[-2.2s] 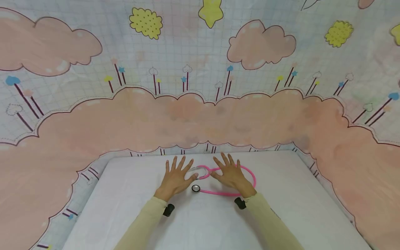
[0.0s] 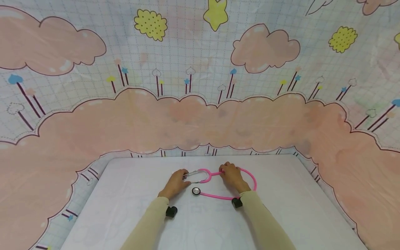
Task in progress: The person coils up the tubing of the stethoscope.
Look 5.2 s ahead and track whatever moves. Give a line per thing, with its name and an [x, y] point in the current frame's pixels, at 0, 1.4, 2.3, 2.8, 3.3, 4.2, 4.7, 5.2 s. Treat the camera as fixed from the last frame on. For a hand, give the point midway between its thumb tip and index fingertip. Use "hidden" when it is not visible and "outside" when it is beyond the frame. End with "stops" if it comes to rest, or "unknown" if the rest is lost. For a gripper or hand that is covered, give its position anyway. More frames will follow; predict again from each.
pink stethoscope: [211, 174] [208, 169] [207, 167] [209, 172] [214, 177] [218, 183] [220, 183] [218, 179]
left hand: [185, 179] [185, 176] [183, 175] [186, 178] [191, 182] [198, 188] [201, 186] [199, 182]
right hand: [215, 173] [214, 170] [223, 168] [226, 165] [223, 161] [208, 162] [201, 166] [198, 170]

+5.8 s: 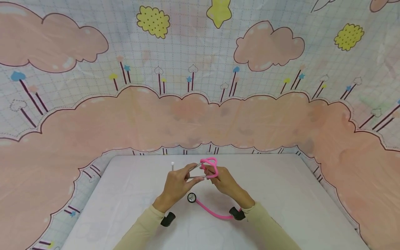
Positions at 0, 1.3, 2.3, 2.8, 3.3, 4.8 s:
pink stethoscope: [214, 168] [203, 159] [200, 159] [203, 162] [206, 170] [221, 193]
left hand: [197, 173] [190, 164] [185, 163] [189, 165] [191, 173] [207, 194]
right hand: [200, 172] [199, 173] [209, 179] [207, 181] [211, 176] [212, 178]

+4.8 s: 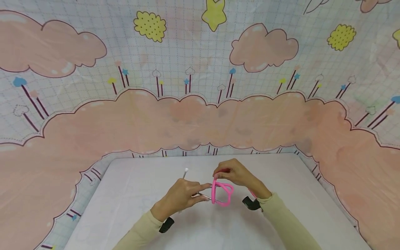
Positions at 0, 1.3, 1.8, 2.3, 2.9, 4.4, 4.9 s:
pink stethoscope: [219, 192] [206, 171] [199, 167] [197, 166] [197, 168] [208, 180] [210, 185]
left hand: [205, 194] [193, 175] [186, 171] [185, 170] [185, 172] [195, 182] [197, 187]
right hand: [210, 178] [206, 182] [207, 188] [207, 191] [208, 193] [208, 184] [206, 182]

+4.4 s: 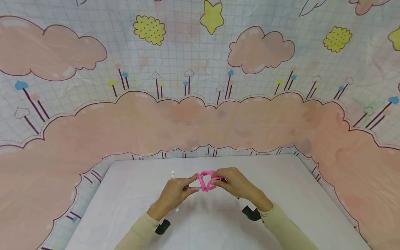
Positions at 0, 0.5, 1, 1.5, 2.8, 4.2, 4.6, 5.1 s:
pink stethoscope: [207, 181] [209, 186] [213, 192] [213, 195] [204, 177] [198, 173] [198, 174] [199, 177]
left hand: [195, 183] [197, 188] [200, 194] [201, 196] [192, 180] [187, 176] [187, 177] [188, 180]
right hand: [207, 184] [205, 183] [206, 184] [205, 183] [204, 178] [199, 192] stops

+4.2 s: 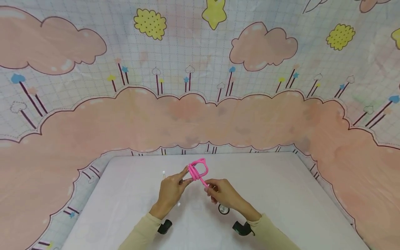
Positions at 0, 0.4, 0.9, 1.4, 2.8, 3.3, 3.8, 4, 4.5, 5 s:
pink stethoscope: [198, 170] [198, 171] [199, 174] [200, 176] [204, 177] stops
left hand: [187, 174] [187, 174] [188, 177] [190, 179] [195, 180] [193, 179] [193, 179] [193, 180] [196, 182] [197, 183]
right hand: [199, 189] [200, 188] [199, 188] [201, 185] [203, 182] [205, 184] [204, 181] [206, 180] [206, 179] [206, 177]

